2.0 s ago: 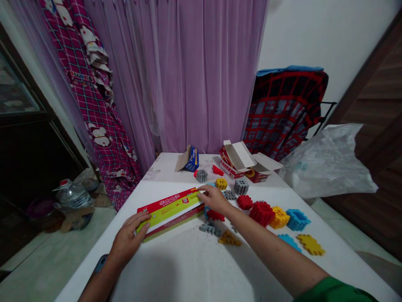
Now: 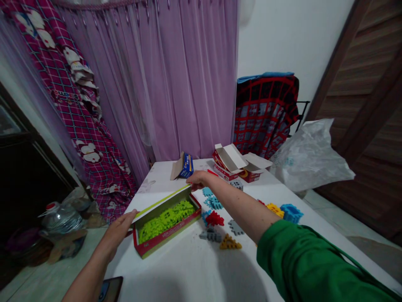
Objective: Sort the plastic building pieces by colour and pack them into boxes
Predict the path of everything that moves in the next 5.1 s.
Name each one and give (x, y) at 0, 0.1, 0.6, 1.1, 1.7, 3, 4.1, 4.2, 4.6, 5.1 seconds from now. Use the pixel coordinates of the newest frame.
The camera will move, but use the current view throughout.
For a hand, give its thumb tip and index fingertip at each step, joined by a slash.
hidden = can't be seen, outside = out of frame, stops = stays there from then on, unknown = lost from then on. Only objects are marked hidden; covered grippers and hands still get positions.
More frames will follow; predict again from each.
red and lime-green cardboard box: (167, 221) (167, 222) (170, 223) (171, 222) (170, 223) (169, 223) (149, 198) (148, 197) (144, 201) (144, 201)
left hand: (137, 210)/(141, 215) (139, 208)/(140, 214) (143, 221)/(147, 223) (151, 239)/(150, 225) (150, 234)/(153, 218) (160, 243)/(165, 224) (148, 208)/(136, 199) (155, 203)/(147, 192) (182, 179)/(178, 171) (191, 168)/(189, 167)
right hand: (189, 185)/(189, 188) (189, 185)/(189, 188) (192, 197)/(191, 200) (191, 212)/(187, 195) (188, 213)/(183, 201) (190, 220)/(183, 208) (227, 215)/(218, 209) (231, 211)/(222, 205) (261, 197)/(252, 191) (274, 195)/(265, 189)

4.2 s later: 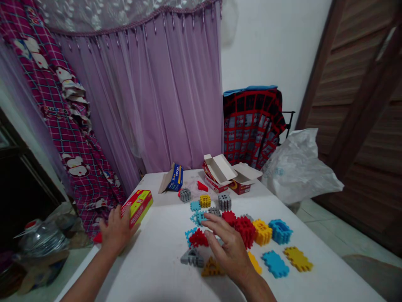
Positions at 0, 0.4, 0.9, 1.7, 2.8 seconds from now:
blue cardboard box with brown interior: (172, 179) (172, 179) (179, 177) (156, 237) (155, 236)
left hand: (137, 220)/(130, 208) (170, 192)/(167, 183) (179, 180)/(177, 179) (159, 278)/(167, 273) (158, 282)/(168, 275)
right hand: (209, 231)/(200, 224) (239, 215)/(230, 208) (251, 213)/(242, 206) (256, 243)/(245, 233) (279, 290)/(269, 277)

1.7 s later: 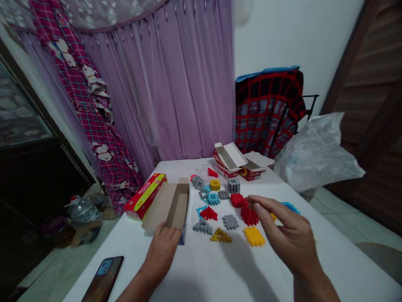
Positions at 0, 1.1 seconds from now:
right hand: (256, 206)/(247, 200) (277, 252)/(269, 245)

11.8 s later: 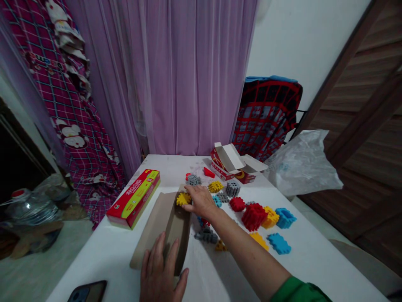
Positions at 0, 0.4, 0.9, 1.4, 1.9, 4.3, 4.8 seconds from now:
flat yellow building piece: (183, 200) (184, 208) stops
yellow square building piece: (215, 185) (215, 185) (215, 185) (215, 185) (215, 185) (189, 197) (180, 216)
right hand: (184, 206)/(185, 188) (218, 194)/(212, 193) (277, 243)/(269, 234) (264, 254)/(249, 236) (231, 253)/(222, 240) (193, 207)/(183, 181) (183, 226)/(174, 199)

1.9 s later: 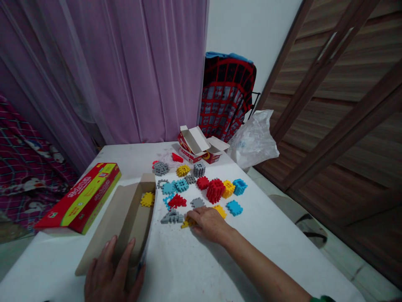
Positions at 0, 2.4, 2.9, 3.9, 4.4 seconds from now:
yellow square building piece: (183, 169) (149, 187) (143, 208) (147, 211) (147, 211)
right hand: (195, 228)/(188, 219) (154, 196)/(141, 172) (145, 217)/(134, 192) (208, 203)/(200, 198) (183, 178)/(177, 170)

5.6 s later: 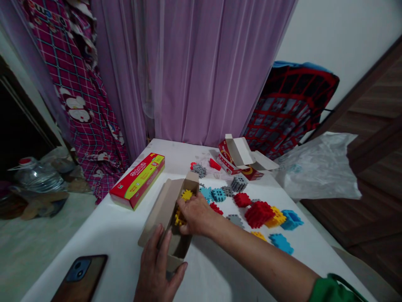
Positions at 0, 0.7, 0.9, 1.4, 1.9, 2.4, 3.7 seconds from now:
orange-yellow square building piece: (259, 237) (259, 237) (259, 243) (259, 243) (250, 243) (179, 232) (171, 244)
right hand: (179, 232)/(181, 207) (280, 268)/(259, 239) (266, 259)/(248, 233) (266, 257)/(249, 234) (253, 256)/(240, 228) (176, 246)/(180, 223) (284, 225)/(268, 201)

